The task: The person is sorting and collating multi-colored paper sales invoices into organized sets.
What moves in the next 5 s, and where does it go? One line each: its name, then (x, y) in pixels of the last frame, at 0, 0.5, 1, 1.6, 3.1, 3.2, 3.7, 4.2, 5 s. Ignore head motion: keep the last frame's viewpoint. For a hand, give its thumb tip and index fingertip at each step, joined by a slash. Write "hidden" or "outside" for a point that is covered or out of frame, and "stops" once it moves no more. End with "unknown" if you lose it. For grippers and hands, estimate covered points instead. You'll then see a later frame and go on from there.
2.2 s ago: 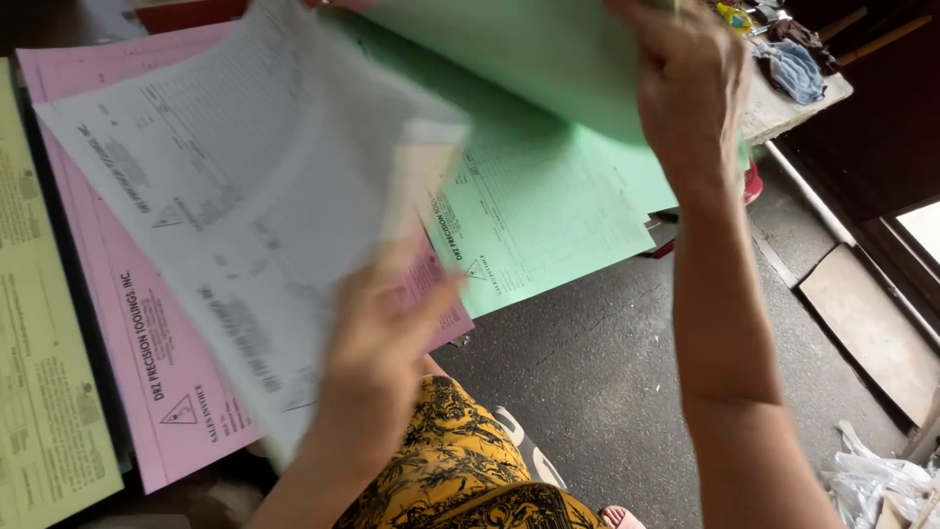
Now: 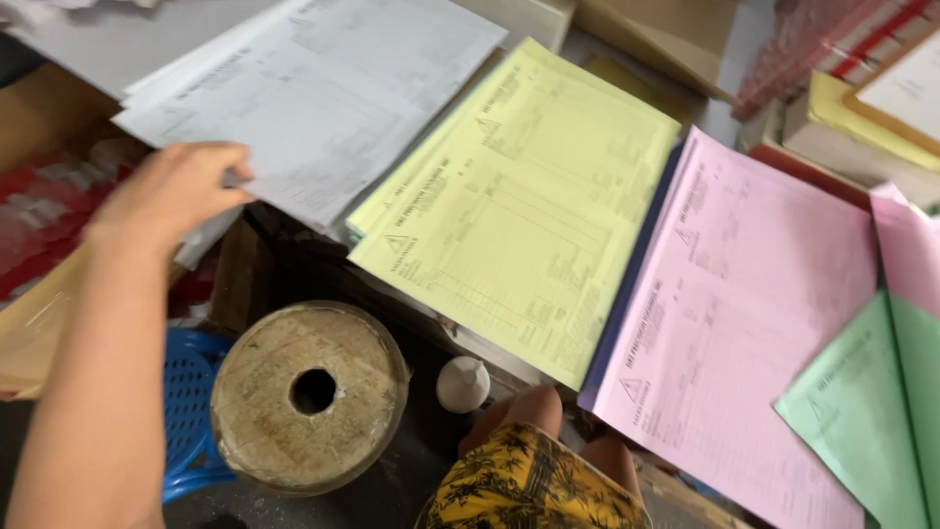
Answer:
collated bundle of multi-colored invoices: hidden hidden outside outside (917, 372) (897, 418) outside outside outside
white invoice sheet: (316, 103) (384, 127) (434, 182) (651, 284) hidden hidden hidden hidden hidden
left hand: (243, 196)/(241, 183) (385, 205)/(399, 158) (415, 315)/(430, 305) (686, 440)/(720, 435) (798, 527)/(823, 512) outside outside (882, 157)/(833, 41) (851, 161)/(854, 136)

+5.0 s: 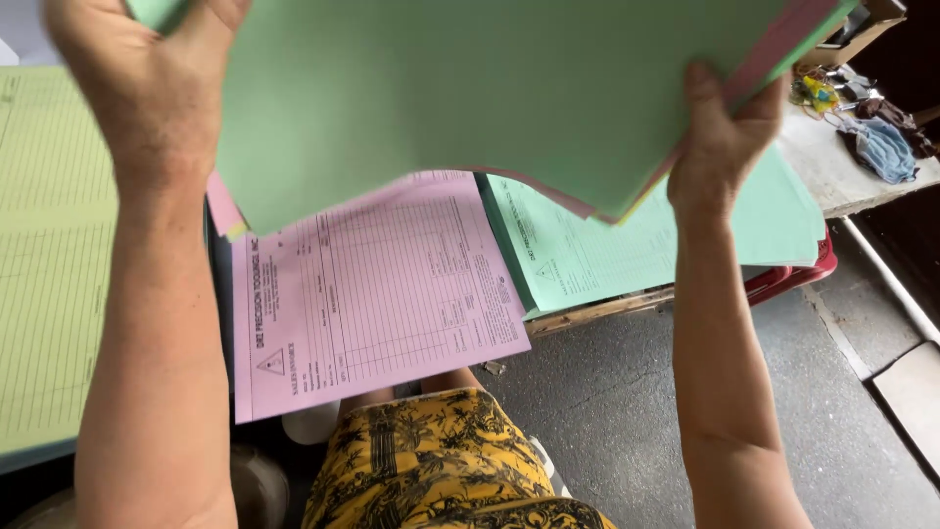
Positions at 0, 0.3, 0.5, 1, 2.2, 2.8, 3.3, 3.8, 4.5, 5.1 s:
collated bundle of multi-colored invoices: (463, 88) (451, 91) (434, 92) (433, 82) (741, 156) (685, 163) stops
white invoice sheet: hidden hidden hidden hidden hidden outside outside outside outside (30, 249)
left hand: (239, 35)/(208, 9) (214, 62)/outside (192, 69)/outside (214, 75)/outside (360, 332)/(342, 288) (337, 314)/(323, 276) outside outside outside outside
right hand: (691, 76)/(723, 52) (662, 79)/(700, 48) (664, 73)/(715, 31) (666, 71)/(691, 41) (761, 256)/(786, 239) (713, 151)/(758, 124) (14, 213)/outside outside outside (156, 434)/(142, 389)

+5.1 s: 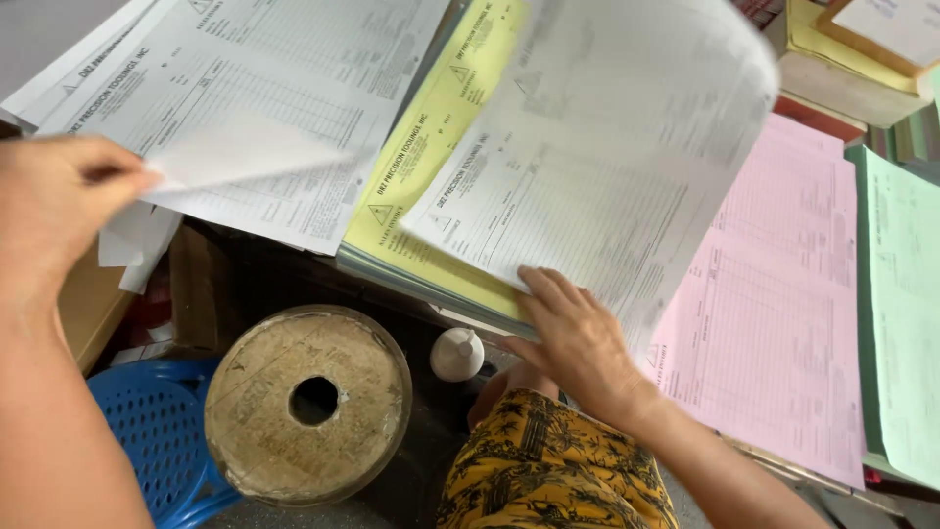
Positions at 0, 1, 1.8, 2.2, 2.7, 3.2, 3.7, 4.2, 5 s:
collated bundle of multi-colored invoices: hidden (812, 306) (764, 283) (771, 288) outside outside outside outside outside
white invoice sheet: (602, 162) (832, 308) (797, 277) (829, 218) outside outside outside outside hidden
white invoice sheet: (264, 103) hidden (517, 189) (543, 90) (693, 158) (735, 287) (886, 303) (804, 369) hidden
yellow invoice sheet: hidden (529, 182) (531, 336) (487, 179) (693, 185) (602, 303) (713, 315) (738, 288) hidden
right hand: (508, 334)/(518, 293) (775, 434)/(768, 408) (757, 458)/(756, 449) (804, 430)/(791, 428) outside outside/(939, 502) outside outside outside

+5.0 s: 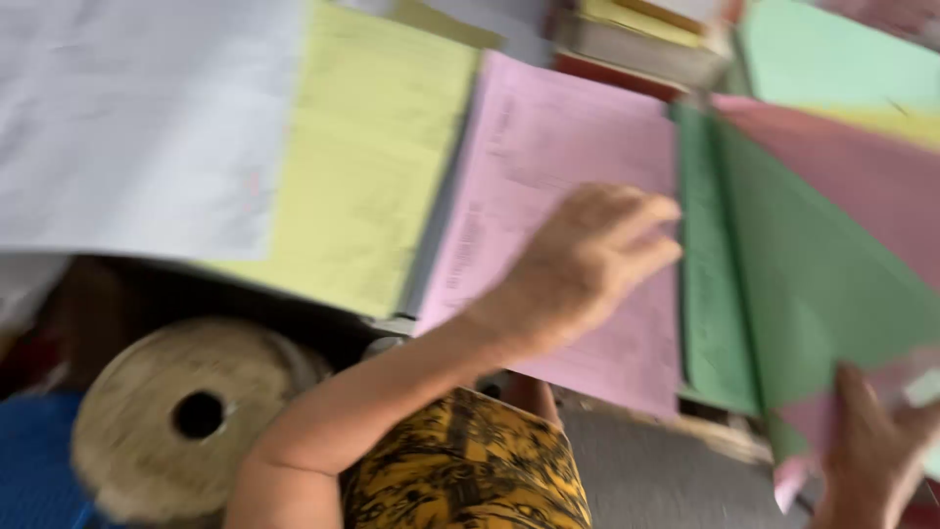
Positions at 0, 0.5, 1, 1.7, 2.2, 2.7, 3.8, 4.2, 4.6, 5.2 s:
collated bundle of multi-colored invoices: (837, 257) (812, 263) (790, 268) (799, 287) (800, 276) (805, 286) (756, 277) (738, 274) (760, 243) outside
white invoice sheet: hidden hidden hidden hidden hidden hidden hidden (742, 268) (788, 215) hidden
white invoice sheet: (147, 125) (142, 129) (178, 145) (319, 151) (354, 96) (576, 249) (740, 251) hidden hidden hidden
yellow invoice sheet: (367, 162) (367, 162) (367, 162) (375, 251) (289, 190) (400, 227) (508, 215) (550, 331) (575, 262) hidden
left hand: (641, 256)/(658, 244) (132, 264)/(156, 232) (242, 275)/(283, 258) (273, 299)/(257, 292) (234, 243)/(229, 235) (521, 391)/(561, 375) (711, 384)/(733, 370) (733, 430)/(744, 406) (761, 376)/(753, 361) (684, 89)/outside

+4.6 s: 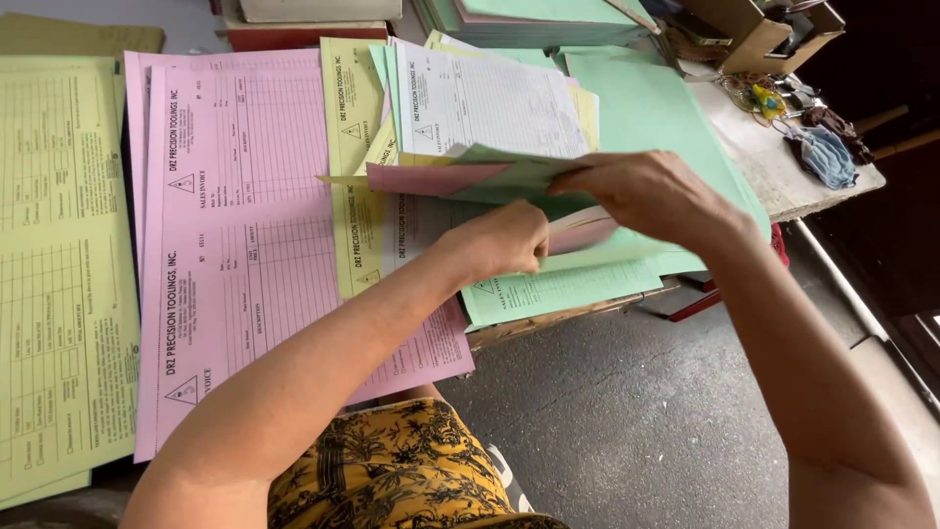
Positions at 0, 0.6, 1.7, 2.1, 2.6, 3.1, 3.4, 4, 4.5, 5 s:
collated bundle of multi-colored invoices: (485, 147) (551, 8) (436, 208) hidden hidden (316, 82) (337, 76) (352, 90) (316, 82) (376, 118)
left hand: (542, 264)/(534, 254) (292, 23)/outside (286, 133)/(254, 87) (136, 10)/outside (143, 93)/outside (187, 61)/outside (158, 76)/outside (149, 75)/(94, 34) (183, 117)/(35, 37) (174, 141)/(59, 46)

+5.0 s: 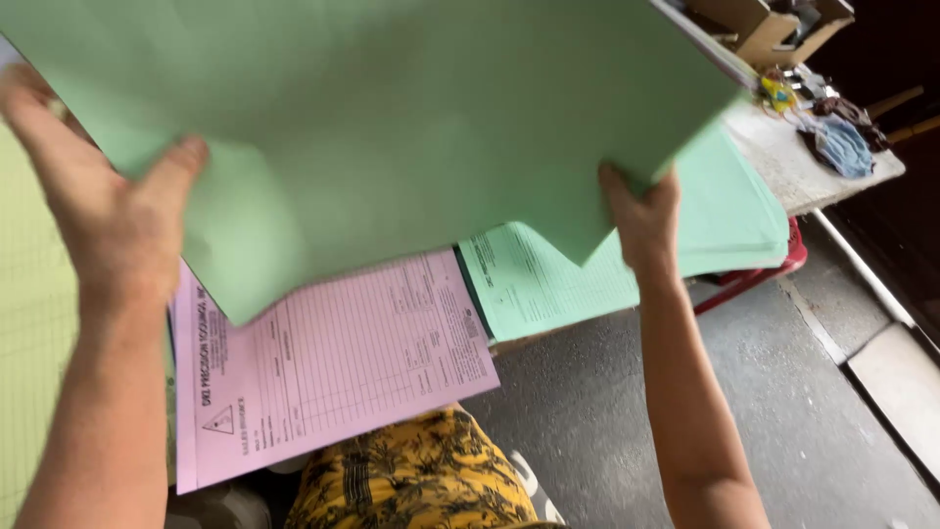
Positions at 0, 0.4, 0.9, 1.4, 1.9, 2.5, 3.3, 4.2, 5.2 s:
collated bundle of multi-colored invoices: (397, 132) (547, 145) (666, 143) (525, 141) stops
left hand: (193, 164)/(85, 82) (312, 336)/(302, 298) (325, 370)/(303, 319) (104, 428)/(90, 388) (90, 438)/(68, 399) (36, 440)/(60, 407) (37, 429)/(28, 379) (64, 356)/outside outside
right hand: (606, 167)/(622, 138) (666, 210)/(676, 185) (712, 203)/(738, 194) (517, 89)/(517, 61) (308, 151)/(296, 135) (213, 68)/(206, 76) (132, 34)/(125, 6) outside/(7, 315) outside

